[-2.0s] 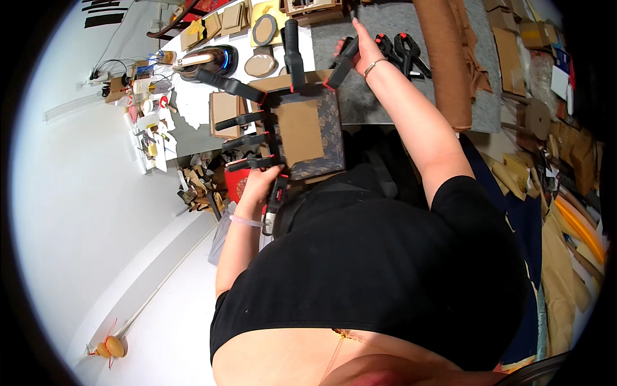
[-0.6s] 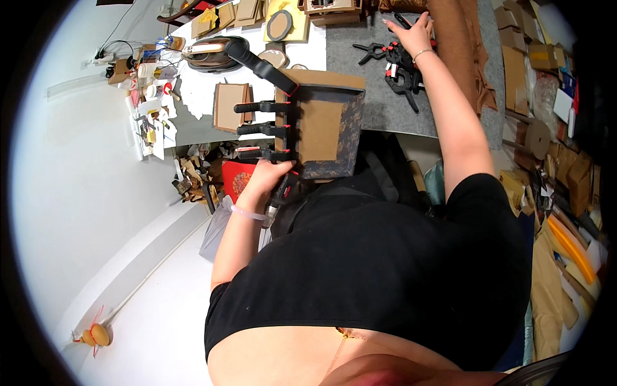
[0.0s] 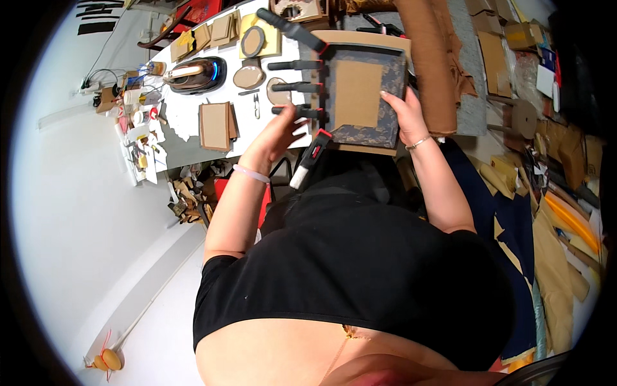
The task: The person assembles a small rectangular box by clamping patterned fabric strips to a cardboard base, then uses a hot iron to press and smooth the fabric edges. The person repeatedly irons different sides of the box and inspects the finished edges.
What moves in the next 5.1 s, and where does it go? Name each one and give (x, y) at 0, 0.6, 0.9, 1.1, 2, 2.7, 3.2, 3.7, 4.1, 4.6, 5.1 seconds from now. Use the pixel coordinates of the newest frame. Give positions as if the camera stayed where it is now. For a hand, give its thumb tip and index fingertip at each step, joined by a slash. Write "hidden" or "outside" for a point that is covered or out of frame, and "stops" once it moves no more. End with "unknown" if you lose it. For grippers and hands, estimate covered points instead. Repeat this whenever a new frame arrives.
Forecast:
blue floral fabric-covered box lid: (362, 96) (398, 113) (449, 141) (454, 139) (434, 129) (428, 127) (447, 128) (450, 124) (455, 115) (468, 105) (396, 87)
tan cardboard sheet: (361, 92) (403, 102) (453, 136) (454, 135) (438, 124) (430, 120) (446, 124) (449, 121) (452, 113) (463, 105) (386, 93)
black spring clamp with red tips: (293, 32) (330, 23) (356, 8) hidden hidden hidden hidden hidden hidden hidden hidden
black spring clamp with red tips: (296, 66) (349, 80) (417, 85) (432, 80) (358, 52) hidden hidden hidden hidden hidden hidden
black spring clamp with red tips: (298, 88) (354, 95) (408, 102) (419, 94) (387, 96) (382, 98) (359, 78) hidden hidden hidden hidden
black spring clamp with red tips: (300, 112) (357, 112) (400, 115) (404, 108) (380, 112) (370, 115) (394, 104) (353, 75) hidden hidden hidden
black spring clamp with red tips and white handle end: (311, 156) (367, 145) (387, 151) (382, 146) (375, 150) (365, 155) (377, 145) (381, 144) (394, 120) (343, 85) hidden
left hand: (285, 101)/(307, 109) outside (371, 18)/outside (392, 53)/(388, 20) (357, 33)/(348, 54) (386, 74)/(363, 83) (354, 55)/(350, 56) (344, 62)/(334, 74) (389, 130)/(382, 107) (343, 101)/(329, 76) (356, 81)/(363, 82)
right hand: (384, 93)/(384, 84) (422, 124)/(433, 118) (463, 153)/(469, 150) (469, 155)/(473, 148) (451, 140)/(457, 135) (448, 134)/(451, 128) (465, 139)/(468, 135) (468, 133)/(471, 130) (472, 130)/(475, 126) (484, 121)/(486, 117) (421, 89)/(415, 87)

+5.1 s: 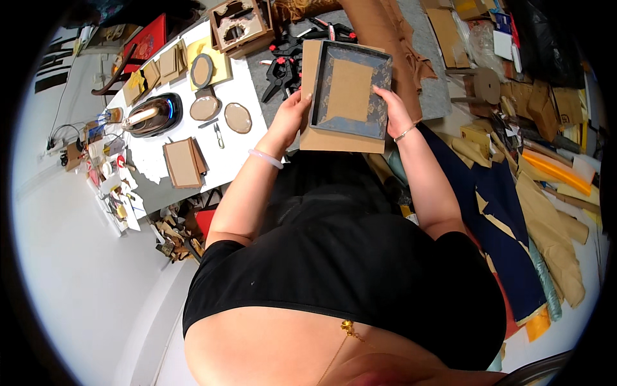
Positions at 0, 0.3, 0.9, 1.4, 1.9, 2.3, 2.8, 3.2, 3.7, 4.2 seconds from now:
blue floral fabric-covered box lid: (351, 90) (380, 79) (286, 157) (206, 242) (165, 270) (163, 263) (176, 264) (186, 277) (182, 260) (151, 216)
tan cardboard sheet: (341, 98) (311, 84) (294, 75) stops
left hand: (309, 94)/(316, 92) (283, 90)/(290, 85) (228, 196)/(226, 146) (197, 277)/(172, 266) (160, 289)/(145, 281) (155, 281)/(144, 271) (164, 286)/(149, 271) (169, 291)/(166, 287) (126, 292)/(132, 287) (137, 247)/(123, 221)
right hand: (376, 87)/(370, 85) (403, 82)/(403, 78) (325, 146)/(332, 122) (235, 212)/(218, 196) (182, 244)/(166, 240) (184, 238)/(168, 239) (201, 238)/(184, 233) (204, 241)/(187, 244) (191, 244)/(174, 241) (166, 207)/(153, 200)

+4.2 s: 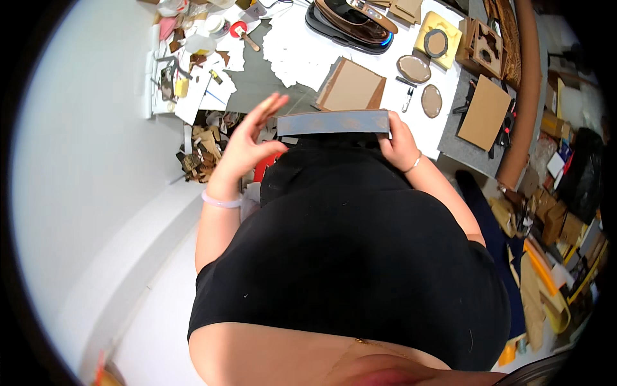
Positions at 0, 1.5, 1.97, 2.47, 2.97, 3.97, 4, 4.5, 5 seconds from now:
blue floral fabric-covered box lid: (333, 123) (275, 70) (263, 79) (277, 69) (266, 76) (272, 74) (273, 74) (283, 65) (281, 69)
black and copper iron: (353, 19) (285, 49) (241, 63) (282, 51) (259, 58) (266, 58) (264, 51) (282, 80) (295, 61)
left hand: (287, 150)/(280, 96) (261, 80)/(260, 67) stops
right hand: (378, 131)/(374, 112) (282, 45)/(291, 26) (237, 63)/(239, 46) (276, 43)/(289, 25) (256, 56)/(265, 41) (263, 55)/(271, 39) (260, 49)/(269, 35) (287, 86)/(285, 67) (294, 58)/(304, 41)

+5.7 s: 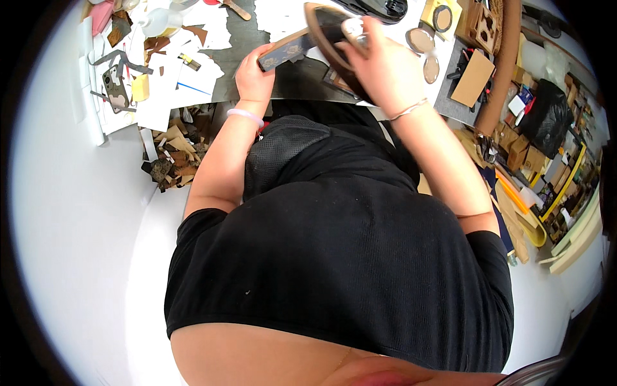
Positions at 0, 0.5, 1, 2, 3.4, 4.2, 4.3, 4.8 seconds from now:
blue floral fabric-covered box lid: (291, 47) (292, 47) (287, 49) (303, 45) (311, 33) (298, 55) (292, 60) (292, 52)
black and copper iron: (342, 46) (353, 45) (336, 39) (424, 54) (416, 63) (418, 67) (411, 66) (393, 68)
left hand: (270, 61)/(270, 47) (269, 61)/(269, 47) (269, 59)/(269, 47) (286, 62)/(274, 39) (295, 54)/(301, 35) (262, 53)/(283, 38) (257, 50)/(285, 36) (301, 44)/(244, 38)
right hand: (342, 45)/(360, 24) (357, 34)/(377, 26) (342, 38)/(361, 26) (436, 41)/(457, 39) (427, 60)/(448, 49) (430, 70)/(450, 55) (423, 71)/(443, 55) (406, 70)/(423, 46)

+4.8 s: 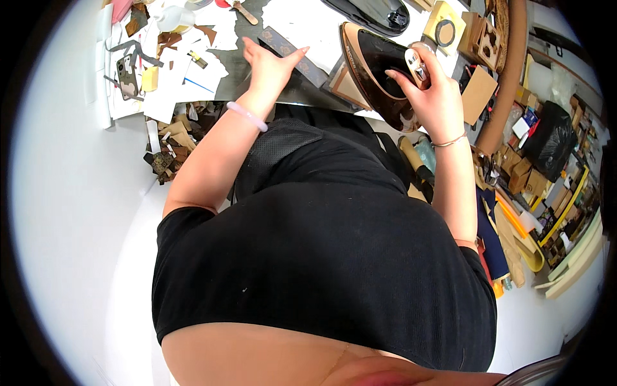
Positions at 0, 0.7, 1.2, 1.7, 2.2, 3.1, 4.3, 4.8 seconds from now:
blue floral fabric-covered box lid: (292, 56) (296, 65) (294, 46) (338, 49) (330, 66) (326, 48) (320, 53) (324, 61)
black and copper iron: (382, 72) (403, 78) (383, 70) (413, 80) (415, 93) (420, 78) (411, 96) (411, 94)
left hand: (300, 49)/(249, 39) (298, 88)/(277, 63) (300, 72)/(294, 66) (335, 95)/(329, 86) (330, 118)/(342, 90) (306, 103)/(310, 76) (312, 93)/(313, 78) (315, 102)/(320, 78)
right hand: (394, 75)/(413, 52) (412, 83)/(428, 60) (397, 77)/(410, 52) (435, 113)/(466, 82) (440, 125)/(474, 87) (459, 126)/(484, 85) (446, 134)/(477, 87) (442, 134)/(467, 82)

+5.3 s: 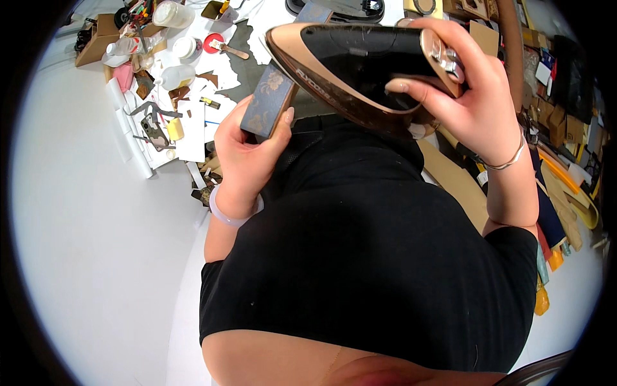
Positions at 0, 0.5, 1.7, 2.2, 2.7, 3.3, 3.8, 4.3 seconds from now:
blue floral fabric-covered box lid: (278, 85) (294, 68) (289, 71) (290, 67) (290, 61) (284, 73) (295, 42) (302, 40)
black and copper iron: (357, 72) (404, 25) (293, 52) (306, 47) (308, 20) (288, 41) (344, 16) (385, 33)
left hand: (290, 121)/(282, 104) (289, 106)/(281, 89) (294, 84)/(288, 69) (293, 85)/(288, 70) (291, 82)/(287, 78) (290, 85)/(288, 77) (310, 62)/(272, 32) (287, 74)/(283, 63)
right hand: (404, 84)/(404, 21) outside (297, 45)/(303, 23) (313, 46)/(319, 24) (315, 19)/(328, 2) (301, 51)/(306, 29) outside (395, 26)/(415, 16)

